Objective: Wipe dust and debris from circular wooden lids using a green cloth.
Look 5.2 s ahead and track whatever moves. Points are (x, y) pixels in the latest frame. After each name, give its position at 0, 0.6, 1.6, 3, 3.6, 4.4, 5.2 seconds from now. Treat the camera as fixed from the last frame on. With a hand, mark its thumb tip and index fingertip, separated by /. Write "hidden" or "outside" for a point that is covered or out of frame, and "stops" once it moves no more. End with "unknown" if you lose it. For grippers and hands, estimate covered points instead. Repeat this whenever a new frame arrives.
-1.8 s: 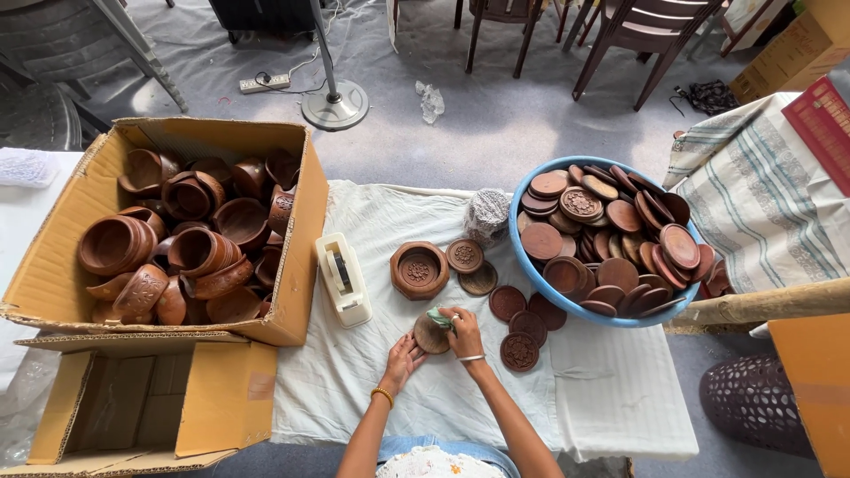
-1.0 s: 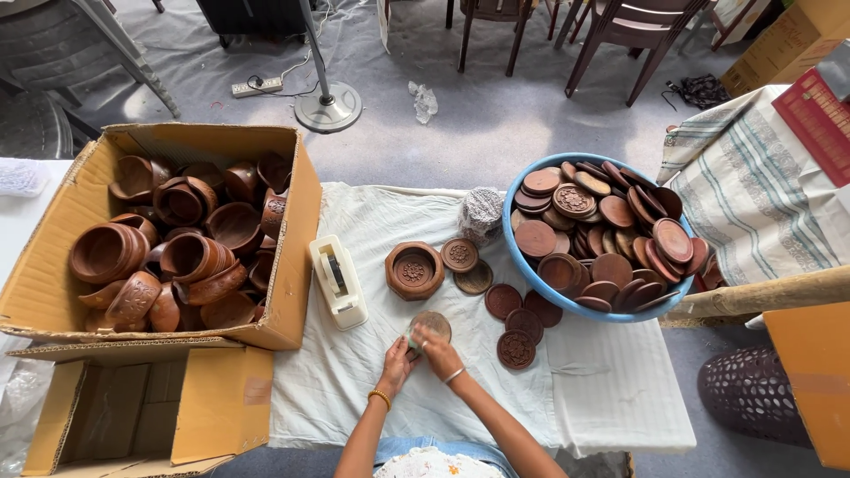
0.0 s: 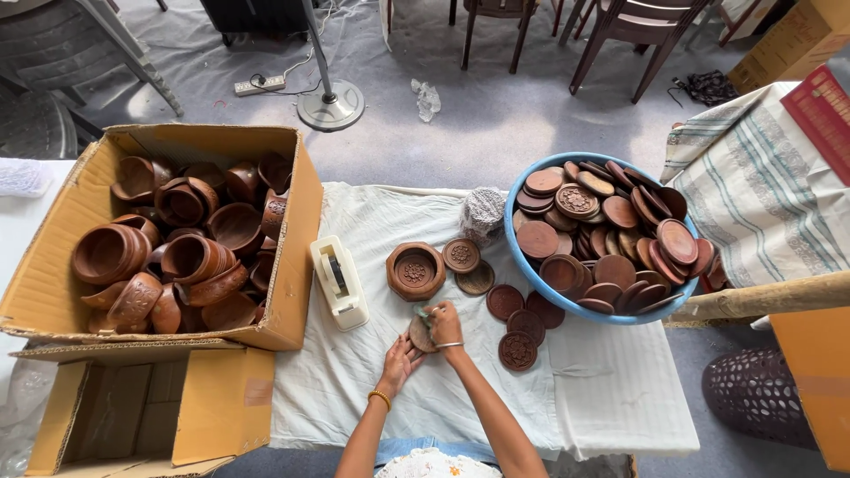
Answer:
green cloth: (425, 317) (419, 318) (426, 327) (430, 312) (413, 321) (409, 327) (439, 309)
left hand: (402, 333)/(414, 326) (395, 331)/(416, 326) (394, 330)/(415, 326) (420, 344)/(418, 328) (421, 347)/(415, 335) (425, 339)/(421, 341) (427, 343)/(429, 333)
right hand: (431, 315)/(423, 308) (426, 319)/(418, 310) (433, 334)/(423, 323) (435, 310)/(430, 298) (421, 324)/(414, 309) (418, 333)/(406, 318) (447, 311)/(443, 303)

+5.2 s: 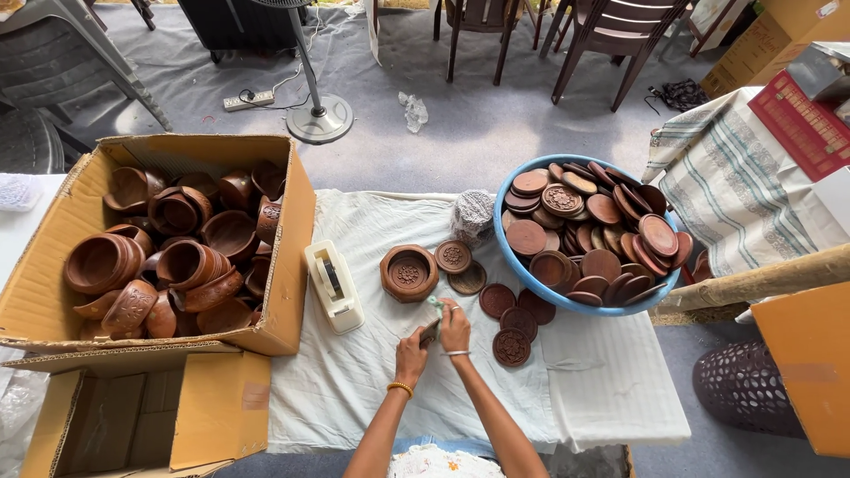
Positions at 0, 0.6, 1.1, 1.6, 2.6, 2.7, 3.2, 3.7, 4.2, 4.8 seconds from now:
green cloth: (436, 305) (424, 310) (445, 320) (415, 315) (434, 317) (443, 324) (415, 321) (422, 304) (415, 303) (414, 303)
right hand: (444, 307)/(439, 299) (431, 308)/(425, 301) (457, 310)/(449, 308) (425, 312)/(419, 307) (444, 309)/(440, 303) (455, 313)/(449, 311) (423, 325)/(416, 310) (433, 307)/(430, 296) (423, 303)/(420, 295) (426, 302)/(425, 294)

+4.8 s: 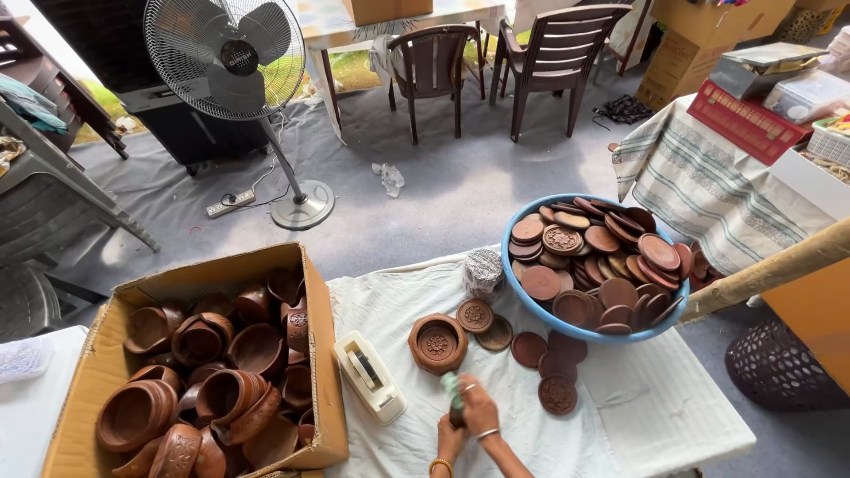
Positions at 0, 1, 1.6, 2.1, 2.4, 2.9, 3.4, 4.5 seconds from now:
round wooden lid: (457, 414) (457, 438) (455, 429) (459, 429) (462, 408) (451, 422) (449, 416) (451, 412)
green cloth: (453, 389) (467, 415) (456, 401) (458, 406) (445, 419) (449, 397) stops
left hand: (470, 420)/(468, 420) (460, 442)/(457, 424) (463, 434)/(457, 424) (462, 434)/(460, 422) (457, 419)/(451, 427) (466, 426)/(455, 423) (465, 426)/(452, 418) (452, 413)/(449, 420)
right hand: (466, 385)/(461, 376) (477, 405)/(475, 399) (466, 394)/(463, 390) (470, 401)/(466, 394) (450, 428)/(444, 416) (457, 394)/(456, 386) (457, 388)/(457, 387) (442, 414)/(449, 390)

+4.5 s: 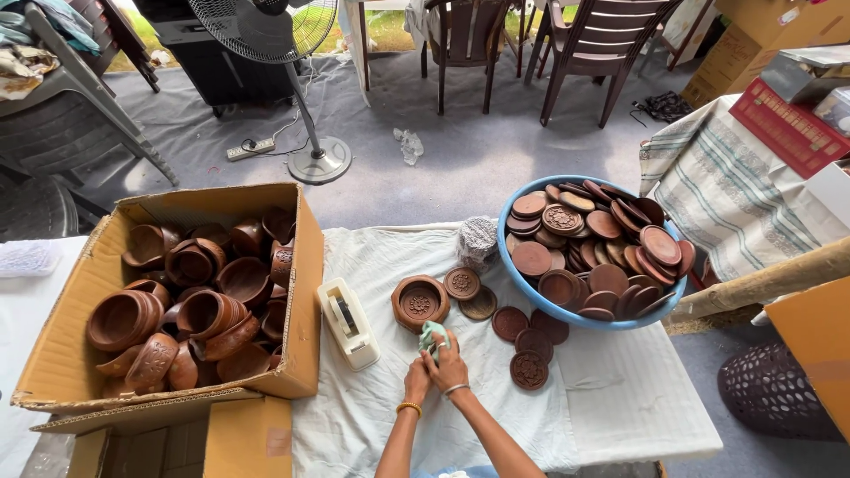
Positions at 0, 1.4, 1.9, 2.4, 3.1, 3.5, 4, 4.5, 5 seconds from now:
green cloth: (432, 337) (414, 354) (430, 332) (431, 332) (444, 342) (425, 349) (434, 341) (450, 358) (441, 368)
left hand: (435, 356)/(431, 363) (435, 361)/(432, 355) (442, 367)/(438, 360) (443, 369)/(438, 365) (447, 375)/(440, 366) (444, 369)/(441, 363) (444, 375)/(439, 361) (444, 374)/(437, 360) (429, 362)/(430, 348)
right hand: (423, 350)/(434, 331) (423, 370)/(413, 357) (438, 345)/(434, 330) (442, 351)/(438, 329) (449, 350)/(453, 335) (442, 366)/(424, 348) (443, 360)/(439, 341) (450, 363)/(458, 348) (451, 380)/(449, 370)

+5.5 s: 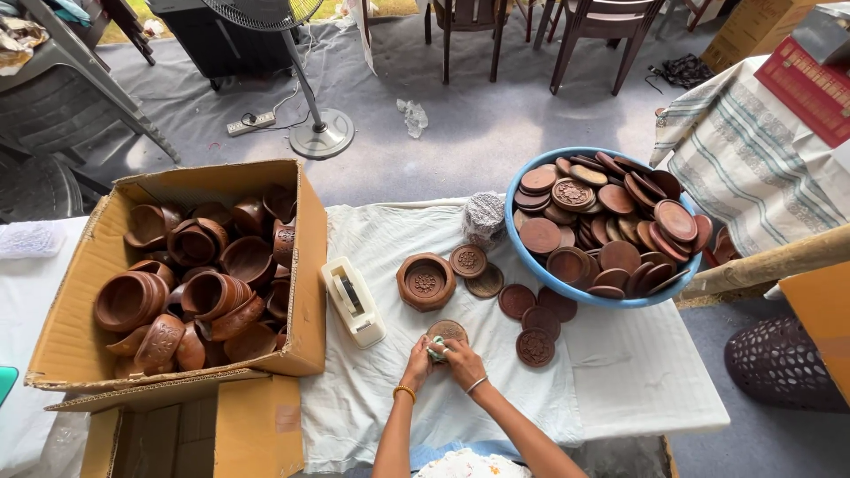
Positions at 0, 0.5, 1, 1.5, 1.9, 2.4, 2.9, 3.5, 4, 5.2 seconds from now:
green cloth: (436, 348) (436, 345) (435, 346) (436, 343) (434, 335) (434, 342) (428, 340) (423, 338) (423, 335) (436, 323)
left hand: (427, 333)/(439, 333) (427, 324)/(445, 323) (424, 329)/(439, 328) (421, 331)/(439, 331) (419, 330)/(440, 332) (412, 333)/(435, 329) (444, 355)/(435, 329) (444, 354)/(431, 333) (444, 352)/(435, 334) (446, 346)/(433, 325)
right hand: (449, 355)/(432, 343) (435, 353)/(430, 341) (445, 345)/(429, 335) (438, 348)/(427, 336) (434, 338)/(432, 324) (440, 348)/(426, 330) (436, 345)/(421, 334) (430, 343)/(413, 335) (433, 343)/(413, 333) (448, 333)/(434, 306)

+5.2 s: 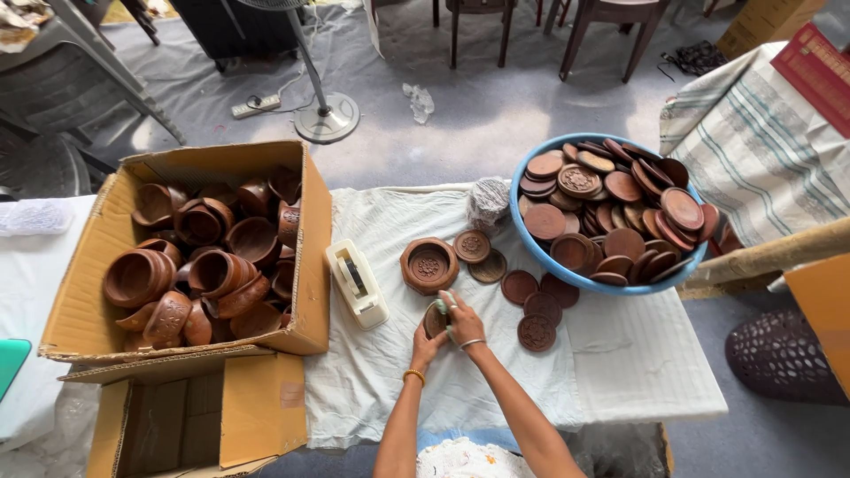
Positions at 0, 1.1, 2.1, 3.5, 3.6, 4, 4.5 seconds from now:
left hand: (451, 329)/(439, 308) (418, 314)/(431, 312) stops
right hand: (453, 316)/(440, 289) (450, 324)/(442, 312) (441, 316)/(432, 305) (445, 314)/(435, 302) (451, 316)/(442, 302) (433, 316)/(427, 302) (436, 324)/(425, 315)

